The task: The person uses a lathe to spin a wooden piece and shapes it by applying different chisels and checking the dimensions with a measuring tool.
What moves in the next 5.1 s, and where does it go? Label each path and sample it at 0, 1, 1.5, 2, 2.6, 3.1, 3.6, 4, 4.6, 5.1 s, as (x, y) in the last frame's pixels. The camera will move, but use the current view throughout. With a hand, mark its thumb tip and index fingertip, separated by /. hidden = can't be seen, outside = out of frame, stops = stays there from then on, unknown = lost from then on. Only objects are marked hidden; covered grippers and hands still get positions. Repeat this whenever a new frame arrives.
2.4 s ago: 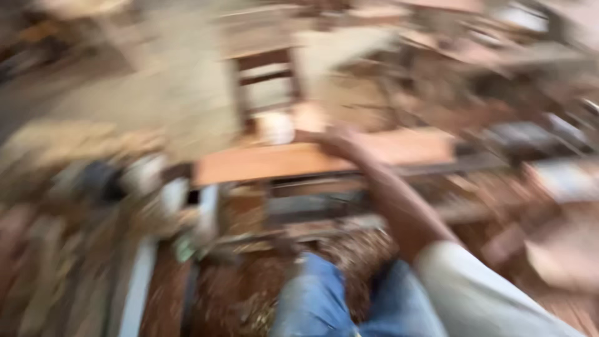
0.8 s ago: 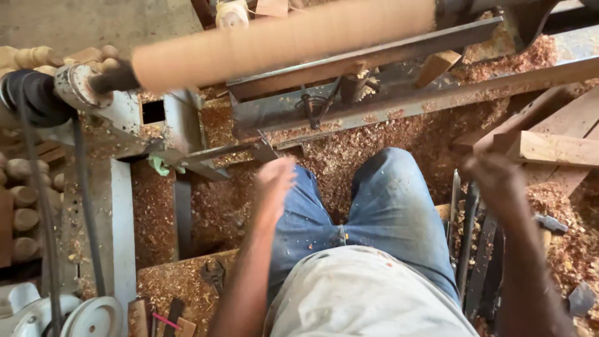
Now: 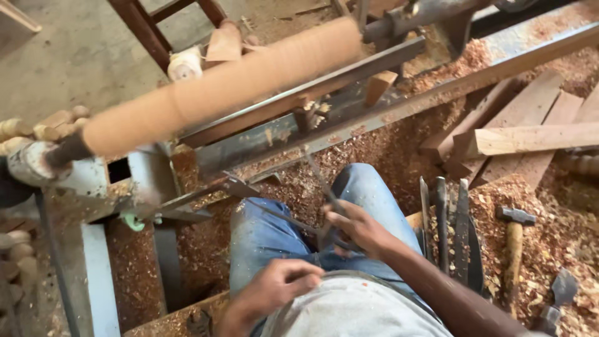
metal divider calipers: (320, 217) (324, 174) (335, 178) (333, 220) (227, 156) (242, 154) stops
narrow chisel with black handle: (426, 215) (426, 215) (426, 215) (426, 215) (426, 215) (426, 215) (432, 245) (466, 260) (327, 239) (311, 219)
left hand: (313, 270)/(316, 272) (279, 116)/(282, 111) (285, 117)/(289, 116) (267, 193)/(278, 197) (195, 292)/(206, 283) (268, 186)/(270, 184) (254, 157)/(264, 163) (413, 249)/(419, 232) (267, 143)/(291, 144) (258, 111)/(272, 112)
right hand: (331, 213)/(327, 216) (350, 153)/(366, 122) (351, 159)/(366, 127) (329, 209)/(331, 177) (233, 171)/(239, 158) (441, 254)/(444, 250) (423, 198)/(424, 198) (477, 216)/(475, 217) (344, 275)/(339, 236) (313, 249)/(308, 218)

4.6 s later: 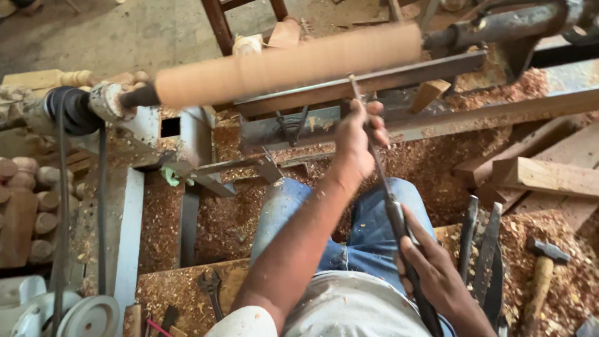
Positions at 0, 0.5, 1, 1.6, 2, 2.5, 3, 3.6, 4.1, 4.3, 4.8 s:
narrow chisel with black handle: (393, 206) (377, 187) (381, 181) (380, 176) (382, 174) (379, 171) (383, 170) (387, 167) (382, 166) stops
left hand: (355, 103)/(378, 109) (347, 78)/(358, 83) (353, 68)/(367, 82) (355, 66)/(366, 83) (352, 66)/(365, 80) (355, 68)/(364, 84) (360, 65)/(364, 80) stops
right hand: (404, 242)/(404, 208) (384, 205)/(379, 181) (386, 194)/(382, 173) (388, 188)/(384, 171) (390, 186)/(385, 168) (386, 185)/(383, 169) (391, 182)/(387, 166) (396, 180)/(392, 162) (389, 181)/(385, 162) (392, 177)/(389, 161) (391, 176)/(388, 159)

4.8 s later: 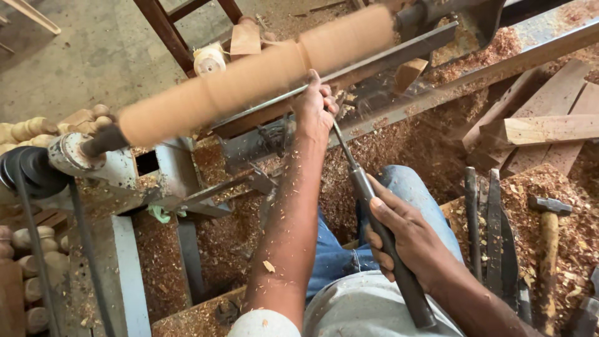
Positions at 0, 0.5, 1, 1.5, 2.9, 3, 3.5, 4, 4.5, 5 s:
narrow chisel with black handle: (360, 182) (404, 191) (547, 105) hidden (502, 56) stops
wide flat steel chisel: (493, 230) (493, 230) (493, 230) (493, 230) (455, 203) (428, 194) (354, 164) (359, 162) (368, 154) (362, 160)
left hand: (312, 69)/(317, 82) (328, 103)/(330, 105) (321, 215)/(320, 211) (332, 218)/(329, 214) (458, 186)/(455, 170) (423, 154)/(424, 151) (301, 101)/(322, 101) (300, 96)/(324, 103) (297, 96)/(321, 102) (296, 93)/(316, 100)
right hand: (372, 199)/(364, 174) (431, 234)/(426, 201) (547, 113)/(557, 92) (557, 145)/(561, 148) (455, 169)/(461, 158) (435, 174)/(435, 156) (370, 186)/(364, 154) (371, 174)/(366, 149) (384, 158)/(375, 136) (372, 160)/(364, 137)

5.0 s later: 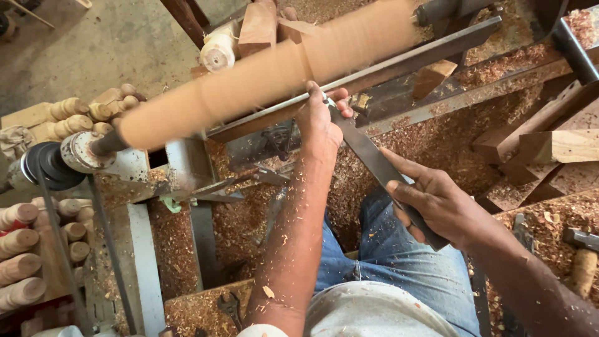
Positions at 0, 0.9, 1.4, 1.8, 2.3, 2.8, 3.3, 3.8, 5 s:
wide flat steel chisel: (379, 167) (393, 152) (430, 155) (429, 126) (383, 94) stops
long round steel gouge: (465, 234) (465, 234) (465, 234) (465, 234) (465, 234) (501, 235) (419, 162) (420, 138) (445, 139)
left hand: (308, 82)/(331, 89) (304, 86)/(324, 89) (362, 125)/(378, 130) (377, 214)/(386, 214) (362, 228)/(371, 227) (434, 219)/(432, 209) (388, 69)/(416, 81) (387, 31)/(406, 55) (395, 24)/(418, 57)
right hand: (386, 184)/(381, 148) (416, 165)/(403, 139) (473, 188)/(459, 161) (447, 168)/(453, 143) (442, 156)/(439, 151) (506, 214)/(504, 216) (454, 232)/(435, 200) (431, 206)/(434, 176) (460, 199)/(467, 168)

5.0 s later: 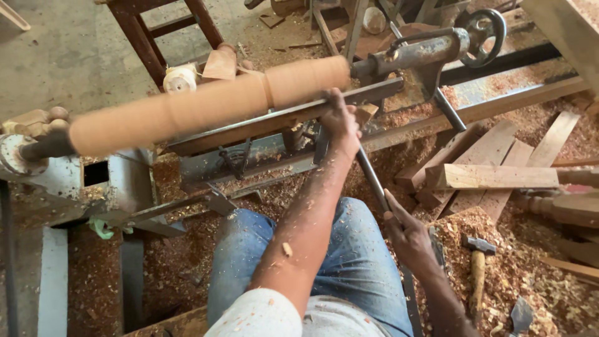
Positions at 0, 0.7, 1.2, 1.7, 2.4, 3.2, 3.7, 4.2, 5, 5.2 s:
long round steel gouge: (372, 180) (366, 180) (382, 173) (376, 169) (384, 170) (379, 166) (384, 172) (390, 174) (355, 194) (344, 194)
left hand: (335, 88)/(351, 113) (333, 85)/(349, 108) (354, 80)/(369, 105) (323, 91)/(343, 109) (351, 80)/(367, 103) (327, 89)/(347, 108) (344, 84)/(359, 106) (358, 82)/(378, 103) (309, 101)/(329, 120) (304, 100)/(323, 122)
right hand: (386, 216)/(388, 193) (376, 219)/(381, 197) (392, 215)/(397, 192) (400, 209)/(399, 185) (397, 212)/(402, 189) (405, 212)/(404, 185) (400, 218)/(403, 193) (407, 222)/(407, 195) (380, 231)/(373, 209) (364, 236)/(358, 213)

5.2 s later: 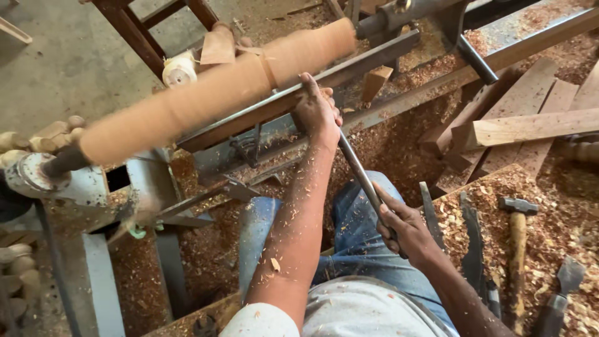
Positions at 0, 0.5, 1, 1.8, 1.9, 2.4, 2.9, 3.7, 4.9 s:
long round steel gouge: (358, 168) (363, 166) (352, 168) (366, 164) (362, 164) (353, 170) (371, 157) (354, 165) (397, 149)
left hand: (304, 73)/(329, 95) (310, 70)/(332, 92) (299, 73)/(328, 93) (316, 67)/(341, 87) (310, 70)/(336, 89) (308, 70)/(332, 92) (340, 59)/(362, 82) (308, 71)/(332, 90) (361, 46)/(383, 69)
right hand: (383, 209)/(375, 187) (389, 207)/(382, 183) (375, 211)/(369, 187) (390, 203)/(381, 182) (389, 204)/(380, 182) (371, 214)/(366, 190) (385, 206)/(383, 182) (373, 213)/(370, 188) (414, 193)/(410, 170)

